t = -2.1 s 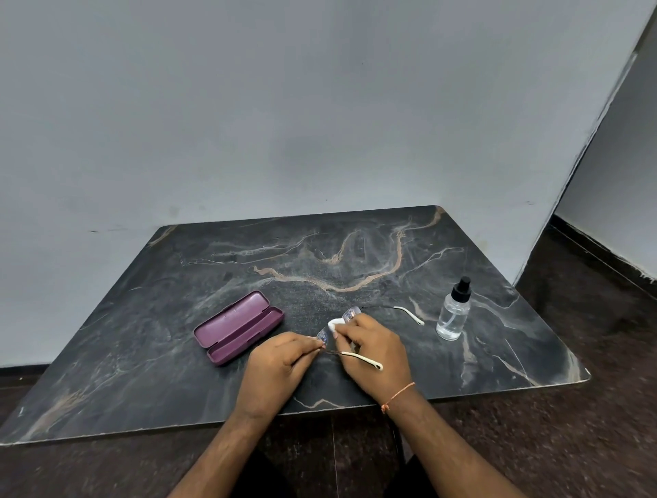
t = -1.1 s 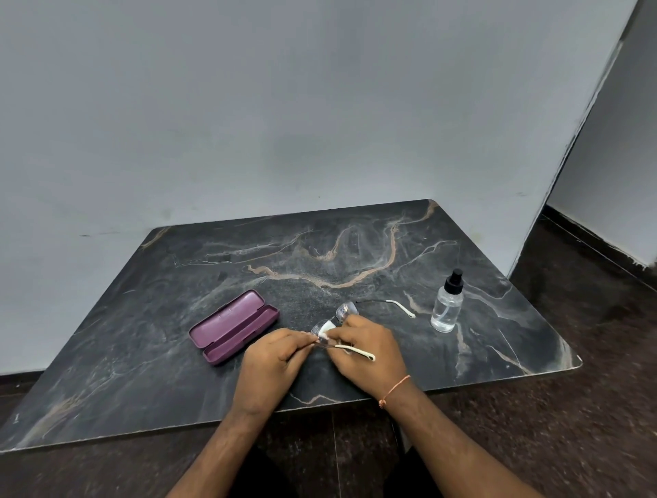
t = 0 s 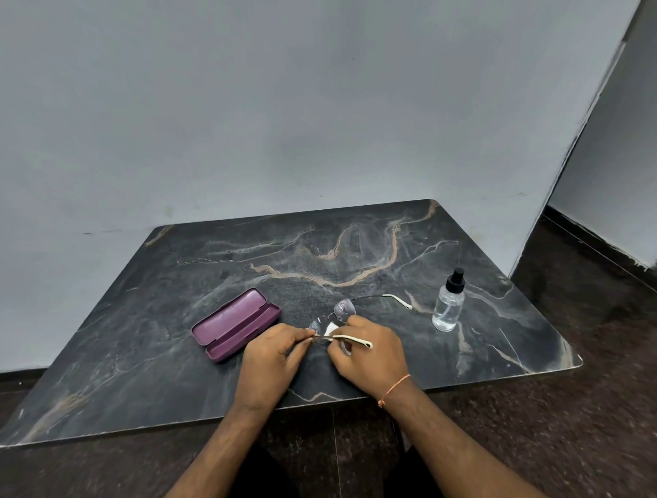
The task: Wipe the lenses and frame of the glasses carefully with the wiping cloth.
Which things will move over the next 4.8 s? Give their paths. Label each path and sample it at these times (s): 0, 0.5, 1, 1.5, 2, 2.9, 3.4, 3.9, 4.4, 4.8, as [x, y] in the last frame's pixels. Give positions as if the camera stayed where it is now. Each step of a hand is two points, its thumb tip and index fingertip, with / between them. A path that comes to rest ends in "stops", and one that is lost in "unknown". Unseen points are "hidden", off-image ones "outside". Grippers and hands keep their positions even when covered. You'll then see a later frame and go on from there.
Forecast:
white wiping cloth: [332, 330] [326, 327] [331, 319] [323, 328] [330, 329] [365, 305] [351, 314] [359, 310] [351, 322] [352, 325]
right hand: [337, 343]/[344, 349] [331, 338]/[327, 338] [329, 325]/[328, 326] [330, 338]/[321, 328] [336, 341]/[338, 343] [366, 305]/[372, 317] [353, 319]/[350, 313] [360, 313]/[358, 311] [355, 326]/[354, 323] [355, 328]/[354, 327]

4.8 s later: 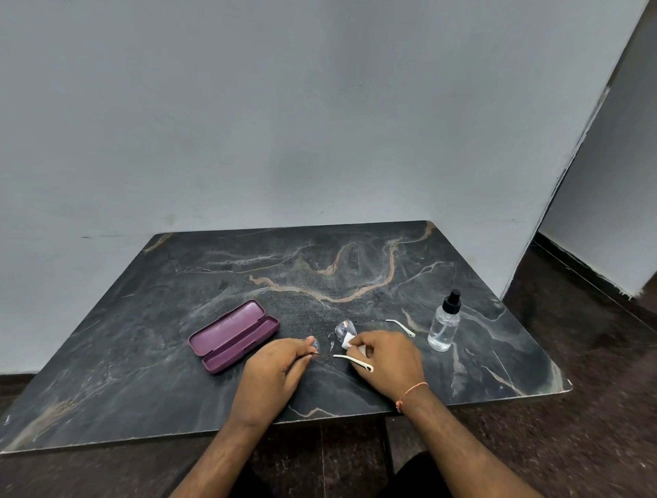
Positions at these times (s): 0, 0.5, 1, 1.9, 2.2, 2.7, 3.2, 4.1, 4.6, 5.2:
thin metal-framed glasses: [333, 340] [334, 341] [335, 342] [336, 341] [337, 340] [336, 341] [336, 340] [336, 341] [333, 337] [318, 322]
white wiping cloth: [350, 341] [356, 329] [348, 332] [352, 331] [356, 334] [355, 336] [350, 328] [358, 329] [354, 342] [355, 347]
left hand: [310, 358]/[314, 347] [313, 358]/[315, 350] [315, 364]/[318, 354] [316, 362]/[318, 353] [315, 363]/[317, 353] [313, 360]/[316, 351] [315, 363]/[317, 353] [316, 363]/[317, 354] [309, 353]/[312, 344] [291, 335]/[290, 327]
right hand: [353, 344]/[352, 343] [357, 333]/[355, 329] [349, 338]/[344, 330] [355, 336]/[353, 331] [358, 337]/[361, 342] [356, 336]/[360, 342] [353, 333]/[349, 326] [358, 330]/[356, 332] [351, 341]/[353, 343] [362, 344]/[356, 343]

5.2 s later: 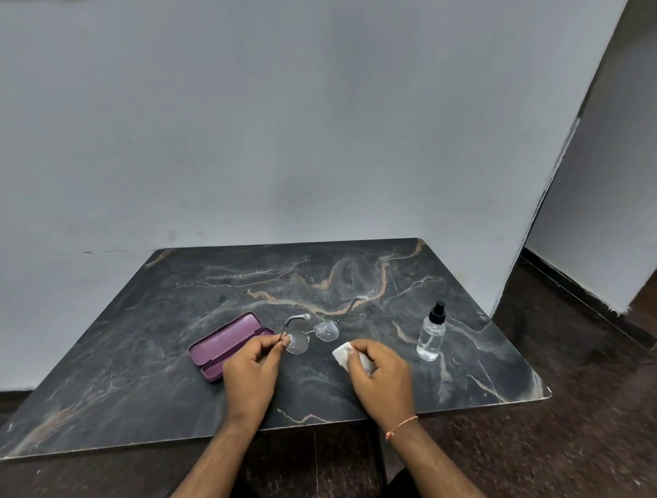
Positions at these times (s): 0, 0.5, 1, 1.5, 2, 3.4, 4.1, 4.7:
thin metal-framed glasses: [312, 332] [329, 320] [338, 310] [337, 329] [342, 336] [332, 341] stops
white wiping cloth: [347, 355] [338, 343] [362, 319] [356, 305] [351, 324] [341, 344] stops
left hand: [286, 344]/[285, 336] [303, 347]/[306, 340] [311, 343]/[316, 340] [304, 339]/[306, 316] [326, 351]/[323, 367] [320, 363]/[316, 372] [317, 362]/[319, 368] [315, 363]/[317, 370]
right hand: [353, 352]/[348, 351] [340, 326]/[332, 325] [343, 311]/[343, 310] [357, 315]/[361, 315] [358, 332]/[357, 333] [341, 355]/[337, 338] stops

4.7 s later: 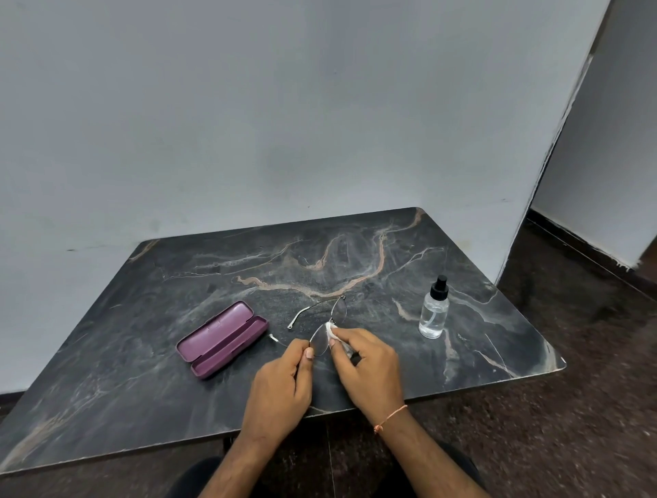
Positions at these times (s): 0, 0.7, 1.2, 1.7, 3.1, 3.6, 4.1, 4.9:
thin metal-framed glasses: [326, 322] [327, 323] [327, 324] [327, 324] [329, 328] [339, 337] stops
white wiping cloth: [336, 335] [335, 332] [328, 338] [325, 353] [339, 341] [369, 322] [358, 328] [356, 327]
right hand: [333, 340]/[329, 325] [334, 337]/[331, 322] [330, 344]/[325, 331] [325, 356]/[320, 346] [337, 340]/[333, 334] [365, 319]/[361, 320] [354, 326]/[352, 330] [351, 324]/[349, 322]

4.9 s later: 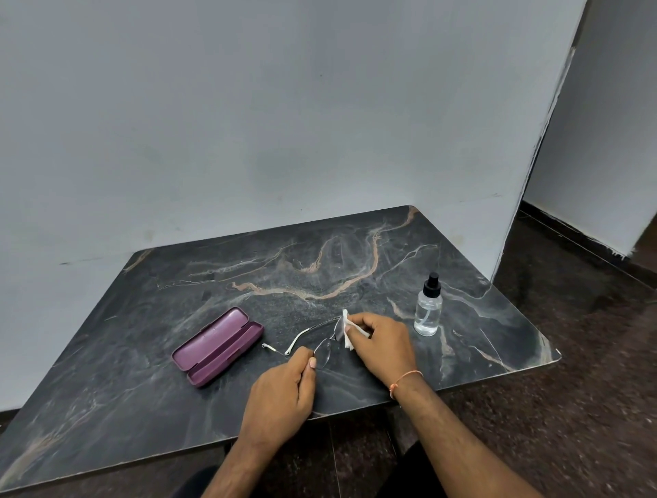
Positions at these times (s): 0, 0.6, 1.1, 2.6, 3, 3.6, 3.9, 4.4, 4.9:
thin metal-framed glasses: [331, 338] [328, 337] [329, 337] [317, 332] [316, 331] [324, 325] [316, 320] stops
white wiping cloth: [351, 328] [346, 322] [347, 327] [336, 325] [340, 328] [330, 349] [337, 346] [315, 358] [314, 347]
left hand: [311, 362]/[308, 374] [311, 361]/[308, 372] [312, 360]/[308, 372] [301, 354]/[303, 372] [298, 353]/[301, 370] [301, 351]/[303, 367] [295, 350]/[301, 364] [295, 350]/[302, 361] [298, 350]/[305, 359]
right hand: [345, 325]/[344, 323] [344, 324]/[340, 313] [351, 325]/[345, 313] [339, 330]/[333, 320] [341, 329]/[336, 320] [330, 346]/[326, 338] [336, 347]/[331, 340] [312, 358]/[308, 351] [315, 349]/[307, 338]

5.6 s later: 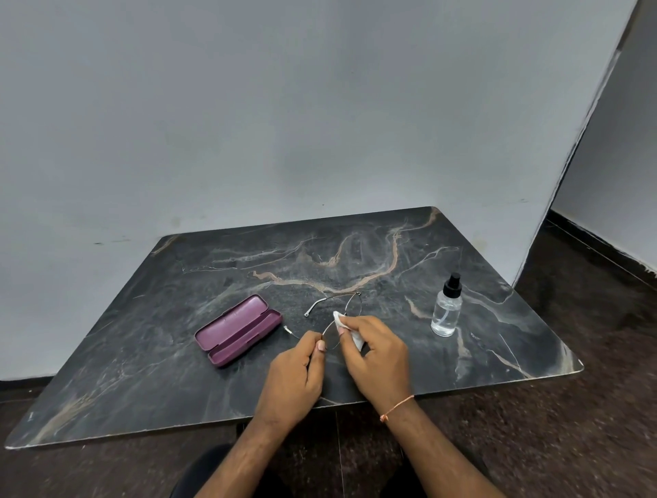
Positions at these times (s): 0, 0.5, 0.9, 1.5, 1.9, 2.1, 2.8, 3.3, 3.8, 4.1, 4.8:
thin metal-framed glasses: [337, 316] [336, 316] [335, 315] [343, 319] [341, 321] [344, 324] [337, 318] [337, 318] [337, 323] [342, 323] [352, 336]
white wiping cloth: [346, 329] [346, 332] [346, 332] [383, 308] [360, 324] [374, 311] [359, 325] [360, 322] [358, 320] [368, 317] [385, 330]
left hand: [321, 343]/[321, 354] [318, 342]/[320, 353] [318, 341]/[320, 353] [319, 342]/[322, 356] [322, 344]/[322, 360] [322, 345]/[322, 360] [317, 341]/[319, 357] [318, 342]/[320, 359] [322, 345]/[321, 362] [323, 347]/[321, 363] [339, 356]/[333, 362]
right hand: [343, 327]/[340, 317] [341, 330]/[340, 323] [342, 331]/[340, 326] [377, 308]/[376, 302] [357, 323]/[352, 317] [369, 310]/[366, 303] [353, 326]/[351, 322] [355, 322]/[353, 317] [353, 320]/[349, 313] [361, 314]/[358, 310] [382, 321]/[380, 320]

